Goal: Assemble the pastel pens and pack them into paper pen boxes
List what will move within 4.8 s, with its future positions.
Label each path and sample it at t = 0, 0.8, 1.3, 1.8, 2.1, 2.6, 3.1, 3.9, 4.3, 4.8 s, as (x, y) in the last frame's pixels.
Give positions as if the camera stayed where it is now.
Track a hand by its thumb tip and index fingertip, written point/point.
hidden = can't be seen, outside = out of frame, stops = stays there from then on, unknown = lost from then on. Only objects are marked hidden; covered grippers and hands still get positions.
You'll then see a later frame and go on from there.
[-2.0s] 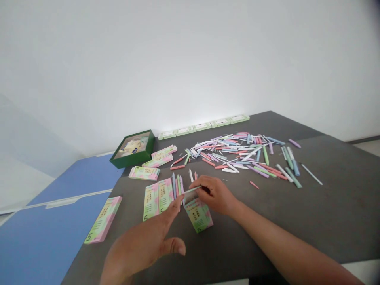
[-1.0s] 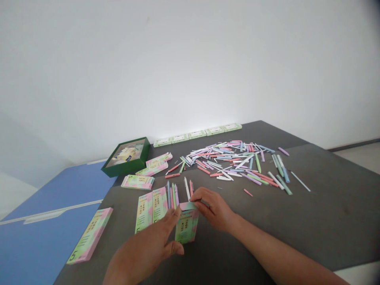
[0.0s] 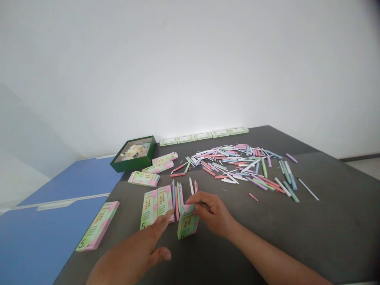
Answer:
green and pink paper pen box: (188, 222) (187, 222) (185, 223) (193, 220) (187, 219) (154, 209) (155, 202) stops
green and pink paper pen box: (99, 226) (99, 226) (99, 226) (99, 226) (99, 226) (99, 226) (99, 227) (147, 196) (188, 203) (192, 219)
left hand: (166, 250)/(171, 212) (185, 257)/(181, 214) (177, 256)/(176, 212) (159, 276)/(171, 230) outside/(148, 262) (138, 273)/(146, 235) outside/(121, 259) outside/(135, 257) (178, 239)/(180, 196) (210, 215)/(206, 184)
right hand: (197, 207)/(188, 205) (191, 213)/(187, 212) (192, 219)/(182, 213) (197, 210)/(200, 189) (181, 198)/(181, 191) (159, 197)/(162, 190) (114, 213)/(105, 206) (157, 214)/(156, 190) (208, 208)/(201, 190) (218, 205)/(210, 192)

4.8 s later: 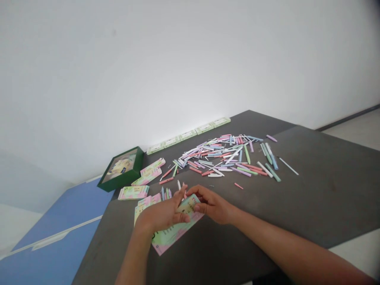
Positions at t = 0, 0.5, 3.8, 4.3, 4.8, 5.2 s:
green and pink paper pen box: (177, 226) (181, 221) (184, 222) (185, 220) (169, 232) (164, 239)
right hand: (195, 208)/(189, 195) (196, 199)/(190, 196) (191, 218)/(180, 219) (191, 210)/(186, 205) (169, 214)/(163, 214) (162, 222)/(160, 224)

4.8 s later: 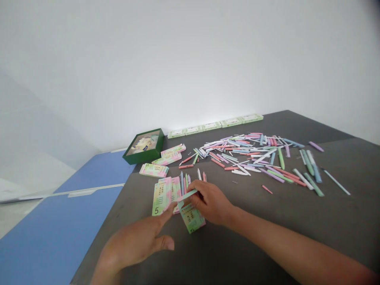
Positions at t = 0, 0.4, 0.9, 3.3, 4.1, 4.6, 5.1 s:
green and pink paper pen box: (192, 214) (188, 219) (186, 221) hidden hidden (186, 223) (186, 223)
bunch of white, pink and purple pens: (202, 176) (202, 176) (202, 176) (199, 181) (200, 176) (202, 174) (199, 189)
left hand: (175, 243)/(177, 209) (179, 274)/(179, 209) (164, 273)/(173, 216) unknown
right hand: (194, 197)/(188, 195) (186, 202)/(184, 203) (188, 208)/(185, 208) (201, 174)/(204, 171) unknown

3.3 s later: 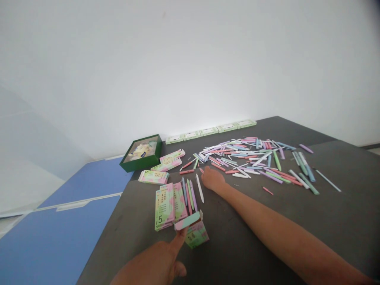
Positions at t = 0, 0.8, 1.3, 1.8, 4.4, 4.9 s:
bunch of white, pink and purple pens: (201, 186) (203, 181) (204, 178) (216, 192) (205, 215) (205, 218)

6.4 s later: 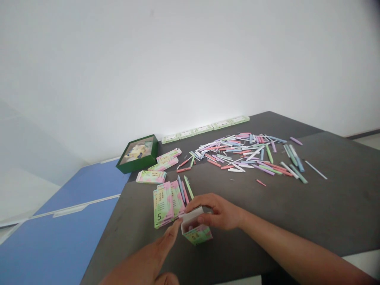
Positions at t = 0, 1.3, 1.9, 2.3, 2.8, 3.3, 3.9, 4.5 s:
left hand: (174, 281)/(178, 222) (178, 278)/(186, 230) (175, 273)/(187, 233) (169, 284)/(183, 237) (171, 279)/(179, 228) (175, 272)/(181, 222) (174, 273)/(178, 222) (176, 277)/(181, 225)
right hand: (199, 222)/(186, 212) (206, 227)/(201, 221) (204, 231)/(194, 218) (202, 224)/(195, 221) (203, 220)/(199, 220) (204, 225)/(197, 213) (202, 227)/(193, 216) (201, 224)/(190, 221)

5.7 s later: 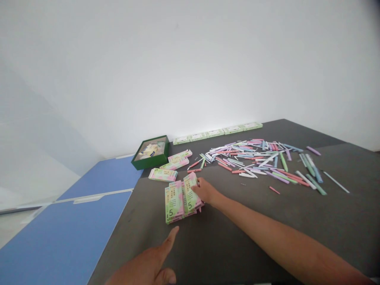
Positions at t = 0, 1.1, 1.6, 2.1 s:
green and pink paper pen box: (191, 194) (182, 199) stops
bunch of blue, pink and green pens: hidden (196, 195) (196, 193) (206, 181)
right hand: (193, 188)/(194, 184) (190, 188)/(191, 179) (191, 191)/(188, 182) (204, 188)/(201, 179)

